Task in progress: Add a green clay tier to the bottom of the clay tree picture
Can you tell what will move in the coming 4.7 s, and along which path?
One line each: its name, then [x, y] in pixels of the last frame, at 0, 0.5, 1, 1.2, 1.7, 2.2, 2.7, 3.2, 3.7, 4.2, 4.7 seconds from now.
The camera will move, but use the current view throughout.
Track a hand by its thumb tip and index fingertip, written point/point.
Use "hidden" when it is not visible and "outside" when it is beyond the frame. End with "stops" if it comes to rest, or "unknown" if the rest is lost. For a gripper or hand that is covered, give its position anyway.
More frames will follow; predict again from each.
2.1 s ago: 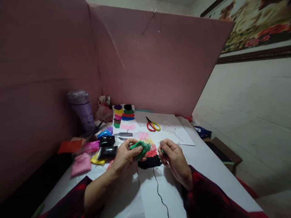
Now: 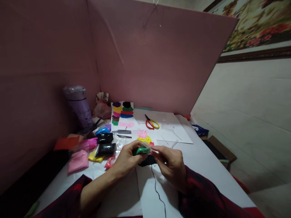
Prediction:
bag of green clay: [143, 151] [142, 152] [142, 152] [142, 152] [142, 152] [142, 152] [141, 152] [141, 151] [142, 152] [146, 162] [150, 161]
left hand: [149, 154]/[150, 149] [149, 154]/[150, 151] [148, 154]/[148, 151] [147, 156]/[148, 153] [146, 157]/[148, 152] [147, 159]/[149, 153] [147, 156]/[147, 149] [149, 154]/[146, 148] [149, 155]/[146, 149] [151, 153]/[148, 152] [150, 155]/[145, 156]
right hand: [154, 154]/[148, 149] [151, 152]/[151, 147] [151, 153]/[152, 154] [151, 156]/[149, 155] [151, 156]/[148, 152] [149, 158]/[144, 151] [150, 157]/[148, 154] [152, 151]/[153, 151] [152, 150]/[150, 153] [152, 151]/[154, 156] [152, 150]/[154, 155]

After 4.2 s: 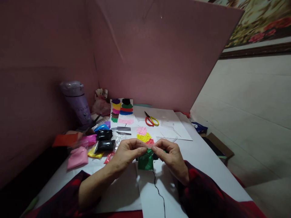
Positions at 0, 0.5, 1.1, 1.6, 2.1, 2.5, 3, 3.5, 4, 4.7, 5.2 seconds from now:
bag of green clay: [145, 158] [150, 157] [147, 159] [147, 159] [147, 159] [146, 159] [147, 160] [147, 162] [147, 157] [150, 158] [111, 128]
small piece of green clay: hidden hidden [161, 155] [162, 156] [163, 155] [163, 156] [164, 157] [163, 158] [166, 153] [167, 155] [163, 137]
left hand: [150, 149]/[148, 149] [149, 152]/[145, 152] [148, 152]/[144, 153] [149, 153]/[146, 156] [150, 153]/[147, 153] [148, 151]/[146, 155] [148, 152]/[146, 156] [149, 154]/[146, 159] [146, 149]/[144, 153] [148, 150]/[145, 156] [111, 119]/[110, 123]
right hand: [152, 147]/[154, 152] [152, 147]/[153, 151] [149, 152]/[149, 154] [149, 153]/[151, 156] [149, 153]/[150, 154] [150, 154]/[149, 155] [150, 154]/[150, 157] [150, 156]/[151, 161] [152, 150]/[153, 153] [152, 151]/[154, 156] [159, 136]/[158, 134]

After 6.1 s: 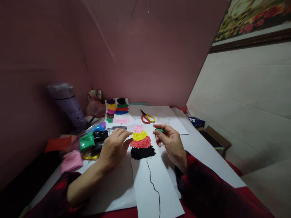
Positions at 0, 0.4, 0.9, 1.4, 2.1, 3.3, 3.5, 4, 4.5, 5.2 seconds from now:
small piece of green clay: [160, 130] [162, 131] [158, 134] [157, 137] hidden [144, 144] [141, 152] [136, 148] [136, 148] hidden
left hand: [131, 137]/[132, 135] [129, 135]/[131, 134] [125, 134]/[129, 134] [124, 133]/[128, 133] [125, 134]/[128, 135] [139, 148]/[142, 142] [144, 154]/[144, 153] [139, 148]/[140, 149] [138, 148]/[141, 148] [138, 147]/[141, 150]
right hand: [155, 129]/[155, 127] [157, 128]/[155, 127] [158, 128]/[154, 131] [158, 129]/[153, 136] [152, 133]/[152, 135] [144, 140]/[143, 141] [143, 145]/[146, 152] [143, 150]/[142, 153] [143, 153]/[141, 156] [144, 152]/[142, 156]

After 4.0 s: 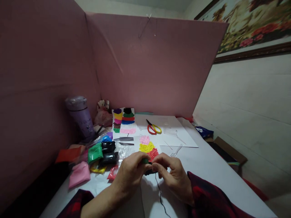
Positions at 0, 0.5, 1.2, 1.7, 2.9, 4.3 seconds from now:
small piece of green clay: [145, 162] [145, 162] hidden hidden [144, 158] [157, 176]
left hand: [148, 162]/[150, 163] [148, 163]/[151, 162] [148, 162]/[151, 165] [146, 161]/[151, 160] [145, 159]/[148, 156] [154, 173]/[159, 176]
right hand: [153, 165]/[152, 169] [153, 168]/[152, 172] [155, 168]/[153, 172] [153, 167]/[158, 172] [171, 150]/[171, 156] [171, 153]/[170, 157]

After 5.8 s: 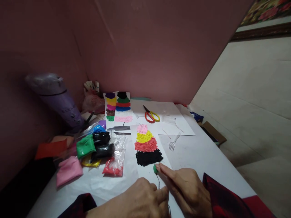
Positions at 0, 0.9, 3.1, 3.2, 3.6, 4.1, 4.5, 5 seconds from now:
clear plastic fork: [174, 142] [174, 142] [174, 143] [174, 141] [165, 159] [156, 161] [146, 158] [151, 165]
right hand: [170, 184]/[161, 164] [167, 185]/[158, 166] [178, 138]/[174, 138] [178, 140]/[176, 142] [174, 155]/[172, 159] [164, 158]/[164, 149] [164, 142]/[169, 150] [164, 142]/[170, 154]

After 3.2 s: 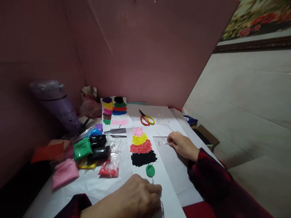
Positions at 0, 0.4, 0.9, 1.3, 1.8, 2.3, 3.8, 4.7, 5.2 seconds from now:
clear plastic fork: [167, 143] [157, 158] [149, 159] [140, 157] [145, 165] [142, 167] [134, 165] [139, 168] [140, 169]
right hand: [171, 142]/[169, 143] [165, 154]/[164, 158] [155, 156]/[156, 148] [157, 142]/[161, 150] [157, 143]/[163, 155] [155, 145]/[162, 156] [151, 155]/[160, 165] [151, 157]/[159, 166] unknown

